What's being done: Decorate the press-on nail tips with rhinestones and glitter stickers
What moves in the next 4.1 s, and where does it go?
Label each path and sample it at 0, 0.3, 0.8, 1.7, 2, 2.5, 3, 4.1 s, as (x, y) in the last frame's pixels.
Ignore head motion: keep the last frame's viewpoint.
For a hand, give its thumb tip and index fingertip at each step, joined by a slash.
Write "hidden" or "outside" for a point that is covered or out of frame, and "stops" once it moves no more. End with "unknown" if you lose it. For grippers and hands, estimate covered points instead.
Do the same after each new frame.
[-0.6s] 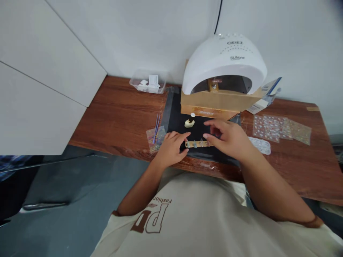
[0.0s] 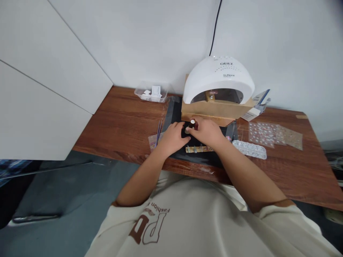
cream gel polish bottle: (188, 130) (187, 131) (200, 134) (196, 131) stops
gold polish cap with brush: (192, 124) (192, 124) (219, 125) (228, 135) (227, 134) (225, 132) (229, 127) (226, 127)
left hand: (187, 137)/(186, 126) (189, 133)/(188, 131) (201, 137)/(198, 137) (198, 134)/(200, 132) (200, 135)/(200, 132) (198, 134)/(198, 130) stops
right hand: (188, 128)/(190, 122) (189, 126)/(190, 125) (213, 128)/(209, 128) (225, 136)/(222, 139) (223, 136)/(221, 139) (223, 132)/(222, 137) (227, 126)/(225, 130) (225, 126)/(224, 131)

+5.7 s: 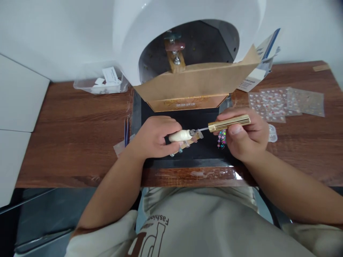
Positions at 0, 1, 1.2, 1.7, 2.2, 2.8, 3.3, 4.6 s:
gold polish cap with brush: (229, 124) (237, 118) (222, 123) (211, 123) (213, 129) (215, 124) (216, 126) (213, 130)
left hand: (181, 140)/(175, 142) (184, 142)/(182, 139) (180, 138)/(178, 135) stops
right hand: (230, 127)/(220, 119) (240, 117)/(227, 116) (220, 123)/(214, 124) (206, 123)/(204, 126) (208, 128)/(207, 133) (210, 125)/(207, 128) (211, 129)/(207, 127) (208, 133)/(202, 130)

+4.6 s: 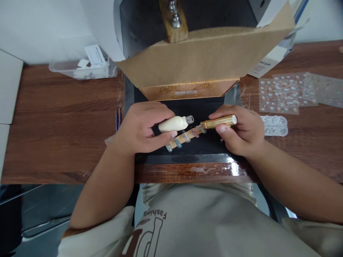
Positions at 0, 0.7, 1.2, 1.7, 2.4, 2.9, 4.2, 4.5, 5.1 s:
cream gel polish bottle: (175, 124) (178, 127) (178, 129) (179, 131) (171, 123) (173, 122) (172, 119) stops
gold polish cap with brush: (219, 123) (229, 120) (239, 117) (238, 119) (207, 137) (209, 134) (212, 129) (212, 134) (209, 130)
left hand: (178, 132)/(173, 129) (179, 133)/(173, 134) (181, 136)/(177, 133) (180, 138)/(177, 136) (170, 129)/(167, 130) (174, 130)/(170, 127) (172, 133)/(168, 117) stops

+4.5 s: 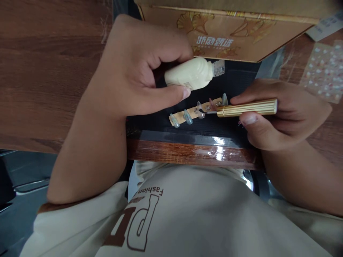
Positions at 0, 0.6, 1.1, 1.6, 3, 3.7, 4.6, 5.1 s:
cream gel polish bottle: (192, 74) (192, 74) (192, 74) (191, 74) (192, 74) (193, 80) (189, 80) (186, 83)
gold polish cap with brush: (247, 109) (248, 101) (247, 110) (255, 115) (249, 94) (335, 82) hidden hidden
left hand: (195, 92)/(179, 76) (195, 93)/(181, 77) (196, 90)/(179, 75) (195, 90)/(180, 78) (195, 91)/(179, 79) (190, 90)/(186, 87) (182, 89)/(193, 81) (183, 92)/(193, 83)
right hand: (234, 117)/(226, 107) (234, 112)/(233, 86) (236, 118)/(226, 109) (240, 124)/(231, 115) (240, 99)/(232, 87) (341, 96)/(328, 62) unknown

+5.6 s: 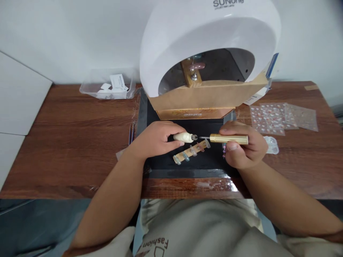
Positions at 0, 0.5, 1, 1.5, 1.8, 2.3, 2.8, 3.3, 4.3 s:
cream gel polish bottle: (184, 137) (184, 139) (181, 137) (169, 131) (164, 129) (167, 130) stops
gold polish cap with brush: (229, 139) (213, 138) (213, 134) (216, 151) (205, 153) (207, 162) (204, 150) (207, 148) (207, 152)
left hand: (183, 143)/(188, 138) (183, 144)/(187, 140) (183, 142)/(184, 137) (170, 141)/(172, 133) (167, 137)/(169, 130) stops
right hand: (224, 145)/(217, 135) (205, 143)/(201, 136) (209, 137)/(206, 133) (213, 154)/(208, 149) (201, 160)/(197, 152) (202, 168)/(199, 162) (199, 154)/(197, 151) (202, 152)/(199, 150) (201, 156)/(198, 155)

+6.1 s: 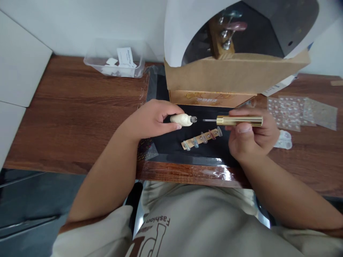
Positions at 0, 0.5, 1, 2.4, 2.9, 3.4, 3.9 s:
cream gel polish bottle: (182, 120) (186, 126) (179, 118) (178, 115) stops
gold polish cap with brush: (239, 121) (213, 126) hidden (208, 149) (209, 148) (210, 160) (212, 162)
left hand: (181, 126)/(185, 120) (186, 131)/(188, 127) (178, 124)/(182, 119) (176, 121)/(180, 115) stops
right hand: (241, 125)/(231, 114) (206, 133)/(204, 123) unknown

